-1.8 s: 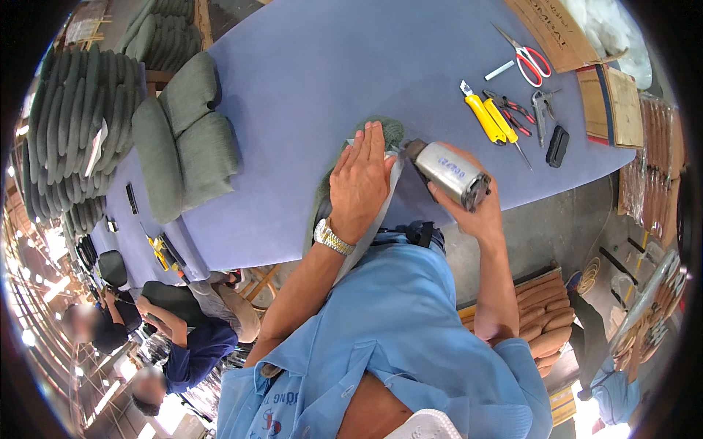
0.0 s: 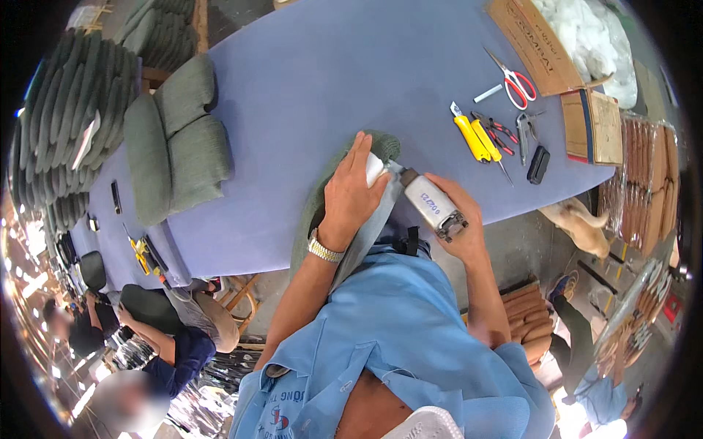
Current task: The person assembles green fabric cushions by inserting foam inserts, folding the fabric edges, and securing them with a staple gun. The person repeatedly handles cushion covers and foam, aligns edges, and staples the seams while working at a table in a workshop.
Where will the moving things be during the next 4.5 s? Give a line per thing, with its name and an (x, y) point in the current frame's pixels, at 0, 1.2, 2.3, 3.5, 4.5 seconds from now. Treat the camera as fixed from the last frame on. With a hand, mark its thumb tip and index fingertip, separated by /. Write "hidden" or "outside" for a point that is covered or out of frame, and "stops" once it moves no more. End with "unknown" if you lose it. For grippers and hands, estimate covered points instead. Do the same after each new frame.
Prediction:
green fabric cushion with foam insert: (335, 209) (351, 217) (342, 213) (338, 214) (342, 209)
yellow utility knife: (469, 135) (416, 151) (370, 193) (378, 182) (368, 199)
left hand: (383, 174)/(369, 137) (390, 160)/(377, 137) (368, 195)/(361, 161) (365, 193)/(364, 160) (363, 207)/(360, 173)
right hand: (424, 218)/(430, 176) (405, 182)/(417, 149) (386, 165)/(392, 162) (383, 163)/(389, 161) (398, 172)/(399, 170)

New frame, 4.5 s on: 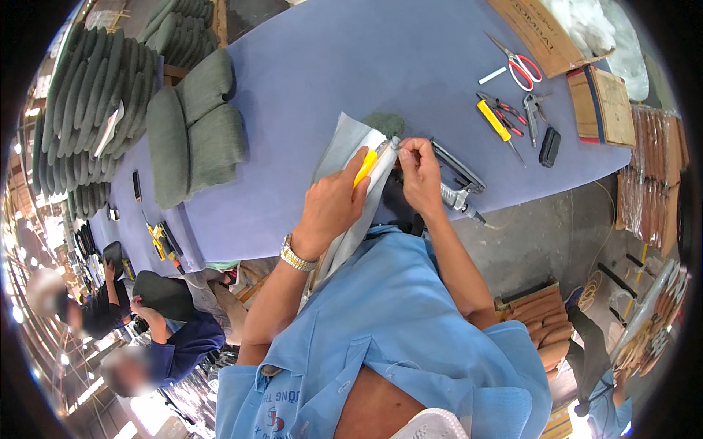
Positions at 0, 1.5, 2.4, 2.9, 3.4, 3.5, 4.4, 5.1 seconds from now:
green fabric cushion with foam insert: (349, 192) (344, 211) (341, 158) stops
silver pneumatic staple gun: (455, 184) (455, 184) (455, 184) (455, 184) (455, 184) (455, 184) (437, 168) (460, 164)
yellow utility knife: (366, 167) (304, 176) (302, 217) (322, 263) (327, 353) (319, 355) (281, 273) (410, 149)
left hand: (366, 182)/(362, 149) (298, 179)/(310, 175) (286, 223)/(297, 213) (295, 284)/(307, 275) (309, 358)/(311, 350) (302, 359)/(305, 351) (279, 279)/(273, 261) (426, 180)/(429, 153)
right hand: (402, 150)/(403, 149) (373, 161)/(363, 147) (378, 87)/(372, 68) (304, 280)/(298, 278) (345, 294)/(344, 292) (319, 252)/(318, 243) (445, 182)/(453, 163) (410, 188)/(407, 167)

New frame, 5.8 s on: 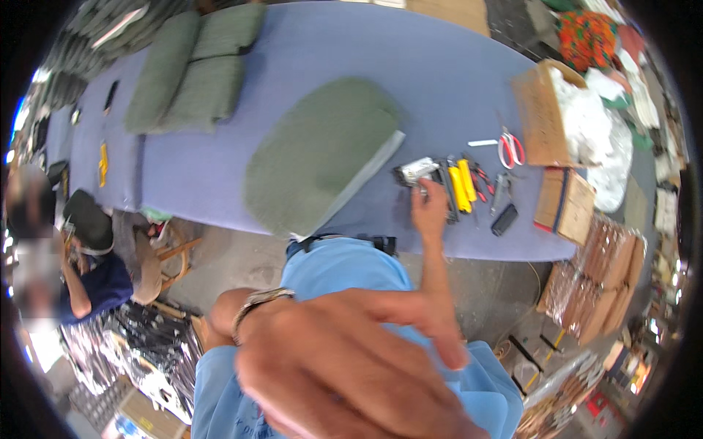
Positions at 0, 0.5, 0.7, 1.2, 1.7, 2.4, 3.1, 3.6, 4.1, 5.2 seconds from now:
green fabric cushion with foam insert: (321, 156) (321, 156) (321, 156) (325, 156) (306, 181) (302, 225) (305, 222) (316, 154) (321, 151) (305, 149)
silver pneumatic staple gun: (424, 181) (424, 178) (422, 183) (429, 196) stops
left hand: outside outside outside (266, 191)/(242, 175) (233, 227)/(246, 232) (218, 249)/(229, 262) (223, 253)/(222, 249) (253, 208)/(257, 208) (252, 208)/(275, 205) (255, 206)/(277, 199)
right hand: (416, 193)/(422, 180) (421, 190)/(432, 175) (425, 156)/(433, 146) (390, 106)/(395, 103) (385, 133)/(384, 117) (379, 200)/(361, 169) (389, 191)/(374, 158) (425, 145)/(417, 118) outside (290, 225)/(285, 218)

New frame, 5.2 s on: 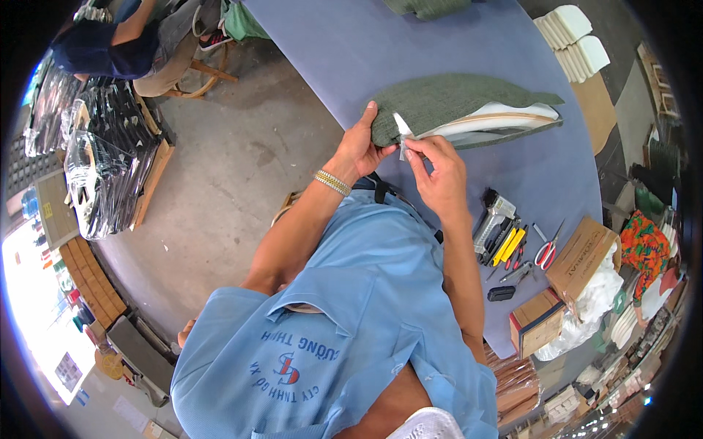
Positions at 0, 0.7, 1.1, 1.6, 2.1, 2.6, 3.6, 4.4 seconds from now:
green fabric cushion with foam insert: (461, 110) (455, 80) (455, 68) (420, 54) (464, 61) (505, 116) (455, 179) (456, 192)
left hand: (370, 102)/(391, 116) (380, 114)/(377, 84) (378, 106)/(380, 74) (350, 43)/(393, 29) (442, 34)/outside (515, 123)/(502, 83) (520, 159)/(508, 138) (521, 178)/(529, 170)
right hand: (410, 151)/(410, 142) (397, 95)/(403, 100) (396, 90)/(402, 93) (449, 103)/(478, 81) (480, 116)/(496, 108) (519, 144)/(500, 121) (472, 193)/(464, 186) (494, 217)/(501, 216)

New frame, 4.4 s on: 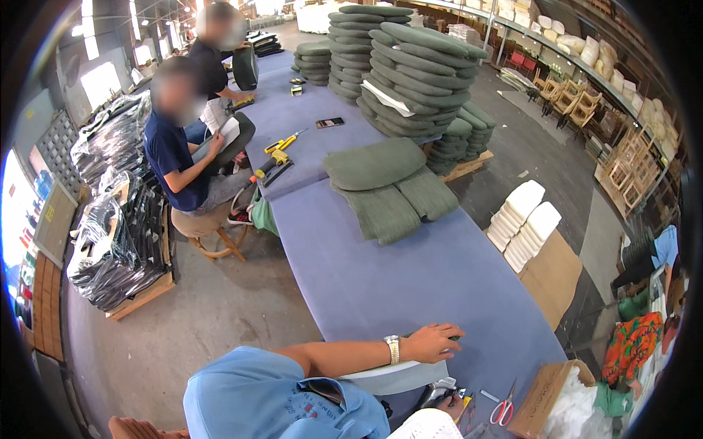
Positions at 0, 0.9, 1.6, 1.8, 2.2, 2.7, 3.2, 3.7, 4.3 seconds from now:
yellow utility knife: (457, 399) (457, 399) (457, 399) (457, 399) (457, 399) (455, 407) (466, 389) (439, 375) (439, 375)
left hand: (450, 353)/(458, 345) (436, 342)/(445, 336) (438, 340)/(442, 335) (438, 338)/(439, 334) (438, 338)/(442, 334) (443, 339)/(440, 332) (443, 341)/(440, 337) stops
right hand: (450, 398)/(458, 396) (452, 407)/(458, 405) (454, 410)/(465, 407) (453, 410)/(463, 408) (449, 412)/(456, 410) (443, 415)/(448, 416) (459, 385)/(453, 379) (435, 358)/(426, 361) (433, 361)/(427, 366)

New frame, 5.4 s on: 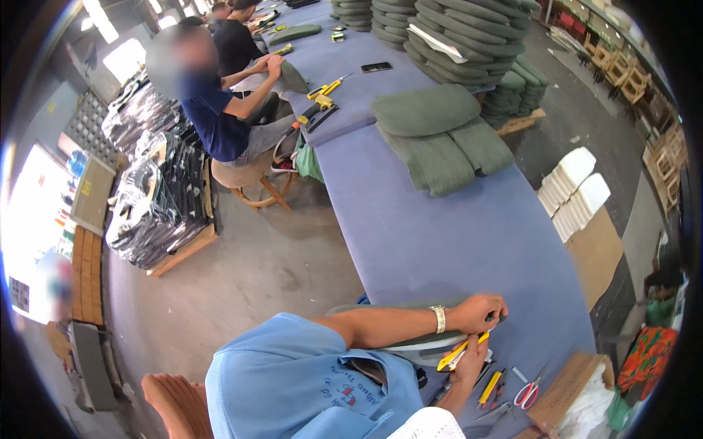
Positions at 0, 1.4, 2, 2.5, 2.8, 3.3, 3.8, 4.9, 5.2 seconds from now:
green fabric cushion with foam insert: (412, 338) (433, 333) (431, 325) (431, 329) (429, 332) (429, 327) (414, 325) (342, 222) (380, 241)
yellow utility knife: (462, 351) (475, 357) (463, 339) (458, 340) (455, 340) (471, 381) hidden hidden hidden
left hand: (495, 322)/(490, 318) (487, 311)/(490, 305) (485, 304)/(484, 302) (485, 306)/(483, 304) (487, 305)/(485, 304) (472, 280)/(468, 282) (378, 287)/(373, 287) (361, 265)/(360, 268) (307, 236)/(307, 239)
right hand: (474, 334)/(472, 331) (478, 339)/(474, 337) (467, 324)/(463, 324) (463, 325)/(462, 327) (459, 324)/(457, 325) (481, 369)/(483, 368) (510, 312)/(519, 305) (401, 220)/(398, 189) (347, 251)/(348, 238)

